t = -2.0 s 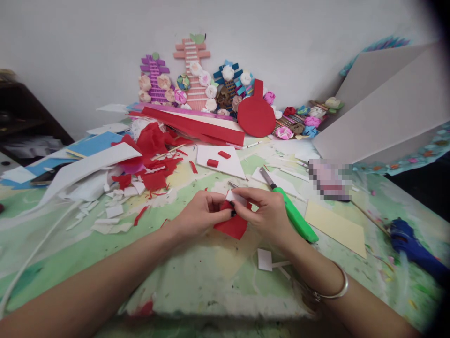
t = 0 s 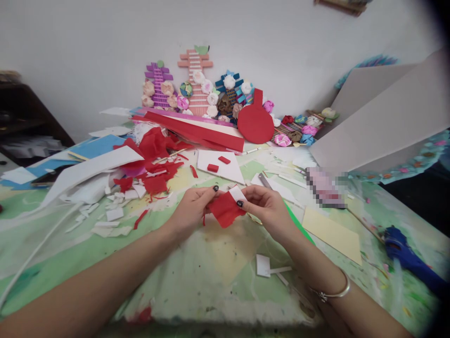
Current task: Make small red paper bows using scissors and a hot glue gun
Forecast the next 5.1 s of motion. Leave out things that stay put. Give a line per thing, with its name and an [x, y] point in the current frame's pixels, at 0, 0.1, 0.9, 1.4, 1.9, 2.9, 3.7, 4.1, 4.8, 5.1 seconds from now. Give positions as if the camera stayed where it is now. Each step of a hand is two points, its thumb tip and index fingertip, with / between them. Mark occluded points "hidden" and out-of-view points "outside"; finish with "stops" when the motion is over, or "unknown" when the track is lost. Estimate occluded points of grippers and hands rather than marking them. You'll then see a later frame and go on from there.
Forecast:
red paper piece with white foam square: [226, 207] [227, 206] [222, 211] [215, 205] [213, 201] [210, 197] [211, 198] [212, 198] stops
gold-handled scissors: [239, 196] [239, 196] [239, 196] [250, 206] [248, 196] [244, 203] stops
left hand: [225, 188]/[230, 201] [227, 191]/[228, 204] [233, 214]/[230, 209] [223, 196]/[222, 195] [221, 194]/[219, 191] [220, 190]/[218, 187] [220, 191]/[217, 188] [221, 192]/[218, 189] [224, 196]/[222, 194] [224, 196]/[220, 193]
right hand: [237, 202]/[238, 198] [238, 202]/[237, 199] [245, 203]/[238, 193] [257, 213]/[259, 213] [245, 202]/[246, 192] [233, 217]/[244, 208] [234, 218]/[245, 211] [235, 217]/[247, 212] [233, 216]/[242, 205] [232, 216]/[243, 209]

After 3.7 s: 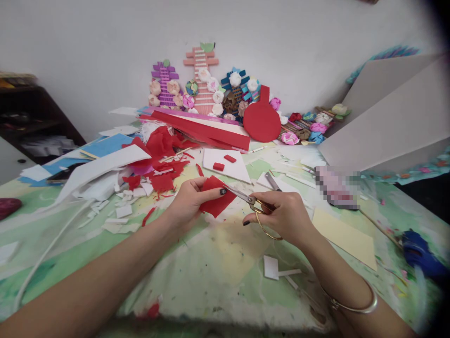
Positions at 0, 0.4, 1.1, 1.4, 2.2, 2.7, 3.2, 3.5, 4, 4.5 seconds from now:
red paper piece with white foam square: [218, 197] [219, 197] [220, 200] [221, 200] [222, 199] [231, 210] [235, 216] [227, 222] [224, 204] [222, 204]
gold-handled scissors: [253, 203] [254, 203] [253, 204] [252, 203] [263, 194] [261, 198] [265, 197] [254, 203] [251, 209] [250, 208]
left hand: [228, 190]/[224, 187] [228, 191]/[225, 188] [231, 196]/[229, 193] [231, 196]/[227, 193] [231, 195]/[225, 193] [231, 210]/[240, 212] [243, 227]/[247, 214] [241, 213]/[239, 209] [231, 191]/[226, 192] [229, 191]/[227, 188]
right hand: [241, 218]/[252, 211] [242, 217]/[254, 212] [240, 216]/[249, 205] [239, 216]/[250, 209] [247, 202]/[256, 199] [245, 206]/[250, 201] [246, 203]/[254, 199] [237, 212]/[248, 208] [236, 219]/[251, 219] [234, 221]/[251, 221]

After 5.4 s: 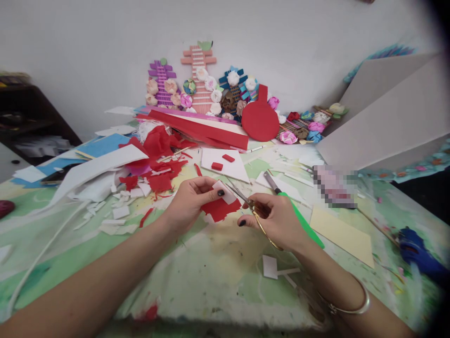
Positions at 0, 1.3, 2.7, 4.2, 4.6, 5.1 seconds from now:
gold-handled scissors: [251, 206] [250, 209] [250, 212] [257, 202] [262, 199] [252, 198]
left hand: [228, 190]/[224, 189] [229, 194]/[224, 194] [231, 209]/[230, 203] [229, 210]/[222, 194] [226, 194]/[224, 189] [226, 191]/[220, 184]
right hand: [234, 218]/[248, 216] [232, 220]/[252, 222] [235, 225]/[252, 217] [241, 214]/[262, 215] [254, 206]/[259, 199] [249, 204]/[249, 195]

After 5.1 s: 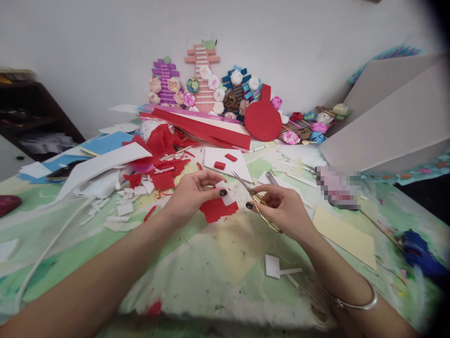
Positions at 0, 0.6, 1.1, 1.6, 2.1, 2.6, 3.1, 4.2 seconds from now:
red paper piece with white foam square: [219, 205] [220, 200] [220, 200] [222, 201] [222, 203] [223, 203] [221, 210] [236, 223]
gold-handled scissors: [255, 198] [249, 206] [249, 206] [250, 207] [248, 207] [249, 208] [255, 197] [260, 199]
left hand: [230, 190]/[224, 183] [227, 185]/[219, 182] [227, 185]/[218, 182] [229, 189]/[219, 184] [230, 190]/[219, 186] [230, 191]/[220, 186] [228, 189]/[224, 186] [241, 218]/[238, 203]
right hand: [252, 203]/[252, 195] [242, 223]/[243, 206] [242, 221]/[242, 204] [241, 225]/[241, 214] [240, 224]/[239, 212] [239, 223]/[242, 215] [263, 200]/[257, 197] [245, 210]/[244, 208]

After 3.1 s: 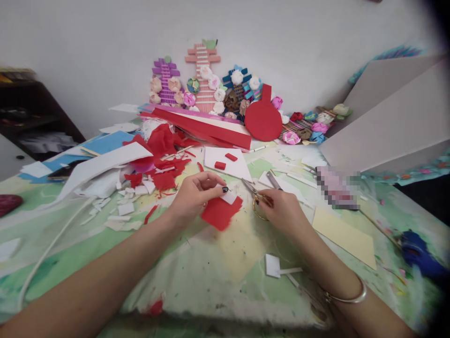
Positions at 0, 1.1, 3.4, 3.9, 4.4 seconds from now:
red paper piece with white foam square: [222, 209] [237, 223] [233, 238] stops
blue hot glue gun: [423, 255] [423, 255] outside [272, 259] [264, 252]
left hand: [229, 189]/[225, 186] [242, 218]/[238, 203] [266, 309]/[245, 251] [250, 297]/[230, 239] [254, 299]/[231, 238]
right hand: [263, 200]/[257, 197] [245, 209]/[244, 208] [418, 293]/[395, 279] [266, 269]/[268, 272] [258, 259]/[261, 261]

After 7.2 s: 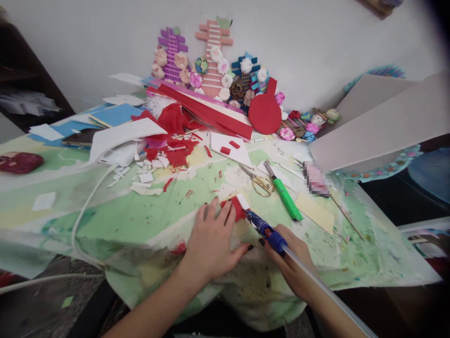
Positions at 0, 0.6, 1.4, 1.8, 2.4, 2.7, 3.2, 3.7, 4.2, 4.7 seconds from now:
red paper piece with white foam square: [236, 207] [236, 207] [236, 207] [236, 207] [237, 207] [240, 186] [238, 174] [238, 176] stops
blue hot glue gun: [269, 235] [272, 237] [359, 223] [352, 224] [356, 228] stops
left hand: [251, 242]/[236, 208] [251, 242]/[236, 208] [249, 243]/[236, 207] [226, 205]/[223, 196] [232, 203]/[230, 201] [244, 184]/[237, 185] [242, 171]/[237, 170] [242, 171]/[240, 173] [239, 164]/[233, 177] [235, 160]/[224, 176]
right hand: [266, 242]/[270, 248] [270, 245]/[274, 250] [347, 230]/[357, 230] [354, 232]/[355, 223] [293, 202]/[285, 196] [251, 182]/[249, 184] [249, 170]/[247, 170] [248, 170]/[248, 174] [250, 171]/[250, 174] [250, 173]/[252, 181]

